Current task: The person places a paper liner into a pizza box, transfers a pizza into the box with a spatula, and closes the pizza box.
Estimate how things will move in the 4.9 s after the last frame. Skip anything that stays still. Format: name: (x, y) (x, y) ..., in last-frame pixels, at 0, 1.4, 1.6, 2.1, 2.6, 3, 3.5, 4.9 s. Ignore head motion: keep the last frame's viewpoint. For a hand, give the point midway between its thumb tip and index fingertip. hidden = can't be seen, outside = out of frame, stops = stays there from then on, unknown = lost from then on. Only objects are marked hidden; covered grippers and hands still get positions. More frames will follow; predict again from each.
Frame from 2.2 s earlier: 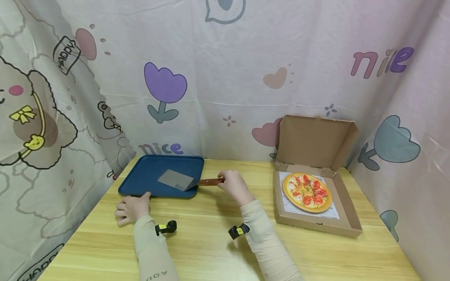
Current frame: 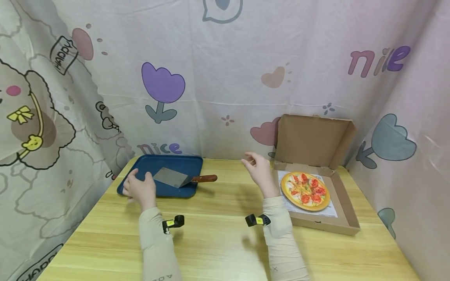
cardboard pizza box: (312, 175) (312, 175) (312, 175) (312, 175) (312, 175) (312, 175) (312, 174) (303, 173)
left hand: (134, 171) (204, 156) (216, 158) (244, 170) (266, 189) (270, 200) (271, 206) (262, 203)
right hand: (239, 157) (308, 155) (321, 157) (345, 166) (359, 180) (353, 190) (346, 193) (332, 190)

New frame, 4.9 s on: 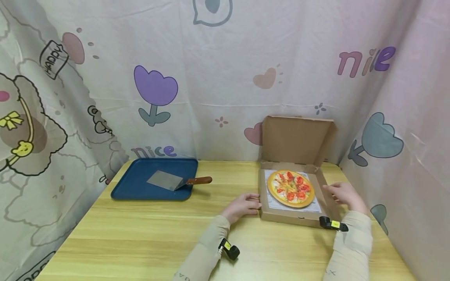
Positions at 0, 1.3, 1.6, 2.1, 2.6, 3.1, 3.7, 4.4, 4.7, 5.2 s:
cardboard pizza box: (296, 173) (270, 173) (266, 173) (261, 172) (261, 172) stops
left hand: (257, 204) (232, 204) (227, 205) (222, 204) (221, 201) (221, 177) (211, 139) (223, 132) (223, 131) (223, 123)
right hand: (325, 189) (298, 188) (293, 188) (287, 188) (290, 186) (299, 166) (301, 142) (288, 136) (288, 132) (289, 129)

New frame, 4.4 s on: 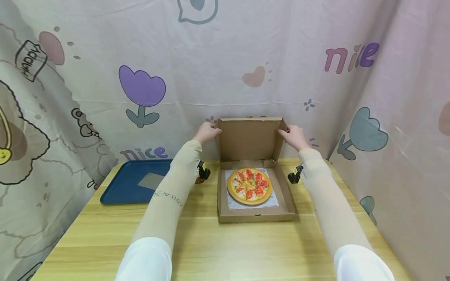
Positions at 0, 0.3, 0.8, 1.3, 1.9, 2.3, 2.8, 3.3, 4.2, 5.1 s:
cardboard pizza box: (252, 169) (252, 170) (252, 167) (249, 160) (248, 162) (248, 162) (248, 163) (248, 164) (249, 168) (249, 174)
left hand: (214, 131) (214, 130) (213, 122) (212, 122) (213, 125) (214, 117) (214, 118) (214, 121) (215, 131) (213, 143)
right hand: (279, 133) (279, 129) (279, 126) (279, 123) (274, 129) (271, 123) (274, 120) (273, 123) (273, 133) (275, 145)

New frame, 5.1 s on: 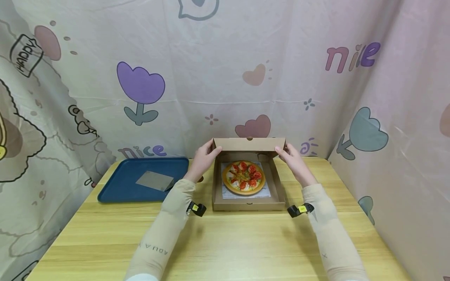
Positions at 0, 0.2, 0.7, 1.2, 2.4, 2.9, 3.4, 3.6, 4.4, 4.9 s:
left hand: (212, 142) (212, 145) (213, 150) (214, 158) (214, 172) (214, 176) (215, 181) (215, 182) (216, 186) (215, 186)
right hand: (275, 145) (276, 147) (276, 152) (276, 160) (276, 171) (275, 178) (275, 182) (276, 184) stops

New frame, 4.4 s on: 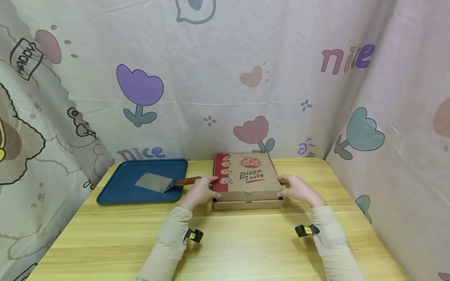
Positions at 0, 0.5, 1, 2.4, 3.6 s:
left hand: (215, 187) (214, 187) (210, 189) (209, 200) (211, 204)
right hand: (274, 187) (274, 186) (277, 184) (280, 195) (279, 197)

